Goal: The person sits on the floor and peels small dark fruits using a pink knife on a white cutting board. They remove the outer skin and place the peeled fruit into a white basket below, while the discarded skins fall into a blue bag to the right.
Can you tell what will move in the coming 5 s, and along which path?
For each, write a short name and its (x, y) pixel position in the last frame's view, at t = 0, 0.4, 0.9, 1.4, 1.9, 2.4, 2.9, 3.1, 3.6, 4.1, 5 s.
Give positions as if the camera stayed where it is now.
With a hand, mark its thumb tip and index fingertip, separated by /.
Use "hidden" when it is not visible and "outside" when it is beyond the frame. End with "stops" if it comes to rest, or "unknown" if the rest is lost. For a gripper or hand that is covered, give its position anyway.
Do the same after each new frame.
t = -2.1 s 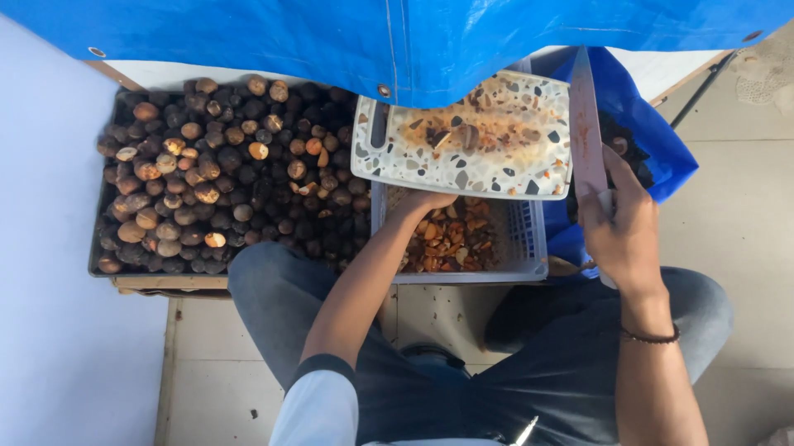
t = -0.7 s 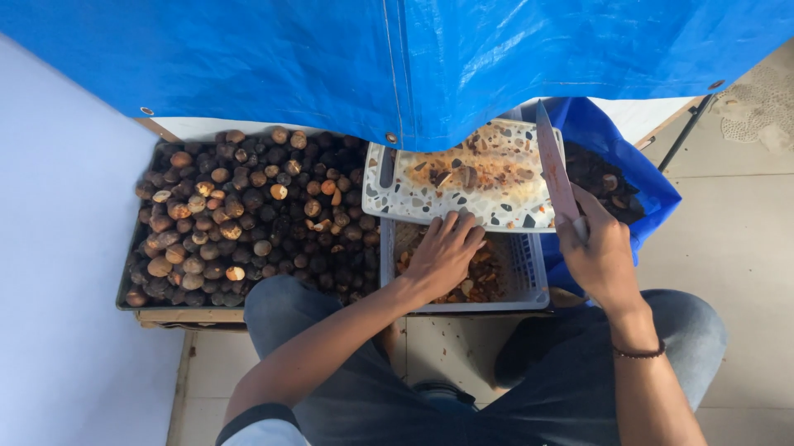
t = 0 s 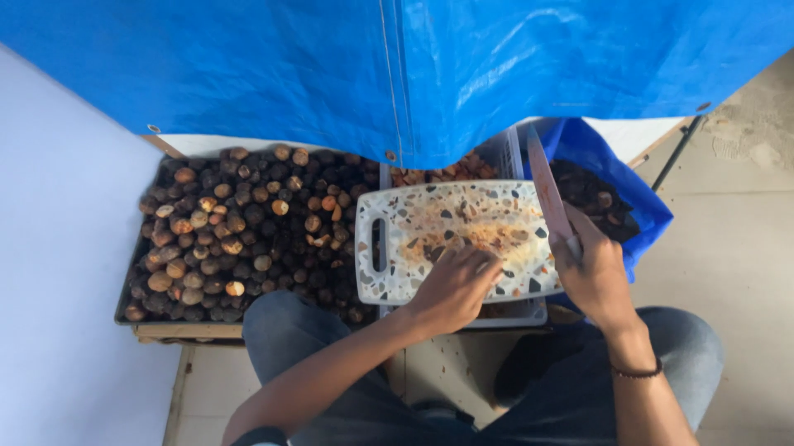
pink knife: (552, 204) (548, 200) (542, 200) (504, 229) (484, 224) (477, 225) (484, 233) (482, 225) (479, 228) (480, 230) (487, 216)
left hand: (491, 275)/(500, 271) (465, 222)/(466, 221) (492, 243)/(480, 240) (477, 255)/(471, 235) (474, 249)/(470, 233) (475, 249)/(470, 235) (504, 175)/(466, 169) (498, 180)/(458, 169) (491, 188)/(451, 172) (495, 187)/(456, 174) (464, 203)/(462, 195)
right hand: (553, 236)/(556, 200) (554, 238)/(553, 197) (548, 237)/(546, 200) (509, 269)/(504, 266) (502, 273)/(491, 224) (494, 271)/(482, 225) (496, 270)/(478, 223) (495, 272)/(479, 219) (485, 276)/(477, 225) (482, 271)/(478, 226) (492, 253)/(487, 207)

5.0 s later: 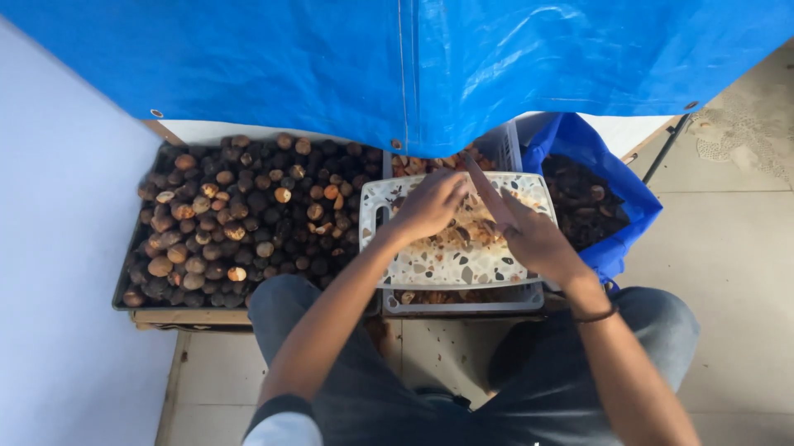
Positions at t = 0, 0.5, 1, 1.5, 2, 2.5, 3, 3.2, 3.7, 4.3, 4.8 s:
pink knife: (493, 201) (508, 197) (509, 216) (462, 209) (446, 216) (440, 216) (443, 216) (444, 217) (445, 209) (443, 225) (452, 198)
small dark fruit: (472, 228) (472, 228) (440, 202) (447, 210) (448, 202) (444, 202) (445, 203) (444, 204) (447, 204) (449, 208) (458, 227)
left hand: (469, 189)/(466, 183) (409, 209)/(401, 189) (444, 207)/(437, 195) (457, 213)/(458, 198) (446, 201)/(452, 195) (442, 199)/(448, 196) (443, 201)/(451, 196) (443, 202)/(452, 198) (448, 204)/(455, 199) (449, 203)/(458, 193) (453, 216)/(454, 210)
right hand: (497, 236)/(491, 193) (522, 232)/(522, 213) (522, 242)/(523, 219) (484, 236)/(478, 210) (470, 242)/(465, 204) (464, 240)/(454, 211) (465, 237)/(452, 205) (467, 239)/(453, 207) (469, 233)/(456, 219) (463, 251)/(456, 211) (477, 226)/(460, 198)

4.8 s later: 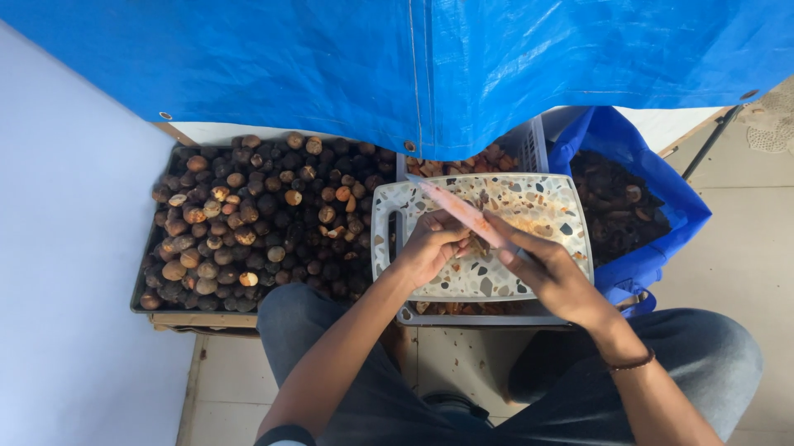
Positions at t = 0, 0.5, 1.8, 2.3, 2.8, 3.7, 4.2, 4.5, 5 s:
pink knife: (470, 217) (627, 194) (468, 233) (463, 220) (464, 231) (465, 229) (465, 227) (483, 211) (469, 225)
small dark fruit: (476, 240) (475, 219) (471, 216) (468, 229) hidden hidden hidden (462, 219) hidden
left hand: (471, 228)/(473, 221) (474, 221)/(475, 211) (472, 226)/(471, 200) (470, 230)/(474, 204) (467, 231)/(470, 237) (471, 222)/(467, 243) (469, 227)/(469, 238) (464, 215)/(469, 217) (467, 225)/(469, 217)
right hand: (497, 249)/(478, 216) (634, 224)/(659, 220) (487, 261)/(481, 224) (478, 253)/(476, 221) (479, 260)/(480, 216) (490, 262)/(487, 219) (494, 259)/(488, 218) (501, 246)/(501, 203) (492, 249)/(489, 207)

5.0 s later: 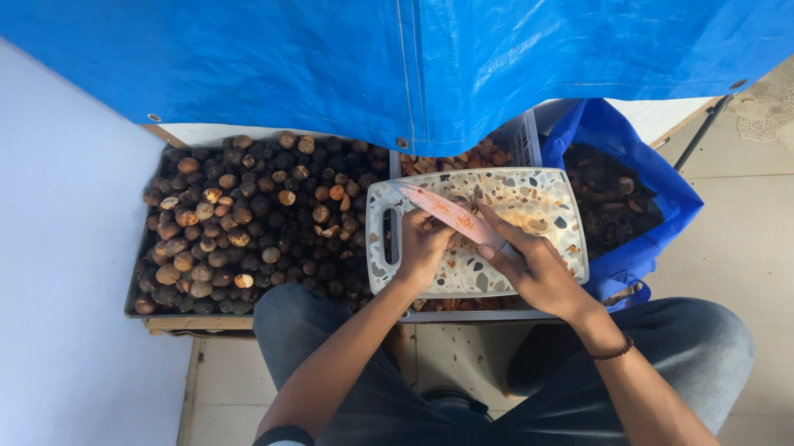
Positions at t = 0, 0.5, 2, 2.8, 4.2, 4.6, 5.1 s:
pink knife: (463, 221) (465, 218) (463, 217) (465, 219) (465, 221) (469, 214) (611, 171)
left hand: (462, 220)/(463, 212) (466, 219)/(467, 214) (472, 207)/(467, 216) (477, 211)/(452, 228) (476, 211)/(460, 225) (475, 213)/(462, 223) (458, 190)/(457, 189)
right hand: (486, 243)/(483, 201) (479, 244)/(472, 203) (486, 244)/(484, 196) (491, 252)/(484, 212) (489, 252)/(483, 207) (495, 245)/(486, 216) (618, 205)/(635, 197)

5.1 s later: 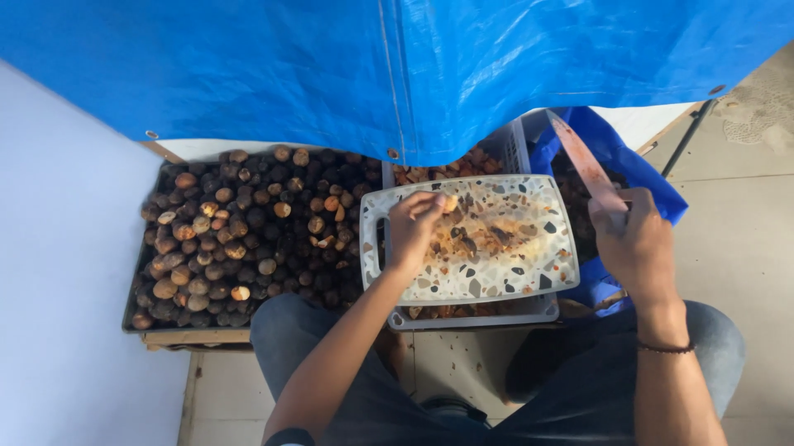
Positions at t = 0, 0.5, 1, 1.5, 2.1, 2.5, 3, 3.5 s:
pink knife: (593, 176) (571, 187) (529, 196) (512, 203) (455, 235) stops
small dark fruit: (449, 203) (426, 202) (429, 204) (439, 208) (461, 217) stops
left hand: (446, 198)/(446, 197) (420, 170)/(427, 168) (432, 194)/(433, 181) (443, 202)/(448, 184) (459, 207)/(462, 222) (460, 210)/(459, 225) (456, 206)/(464, 219) (460, 203)/(466, 233)
right hand: (601, 209)/(618, 200) (578, 218)/(601, 199) (543, 230)/(557, 206) (519, 238)/(526, 199) (479, 265)/(469, 222) (476, 260)/(462, 216) (474, 260)/(464, 216) (479, 260)/(471, 208)

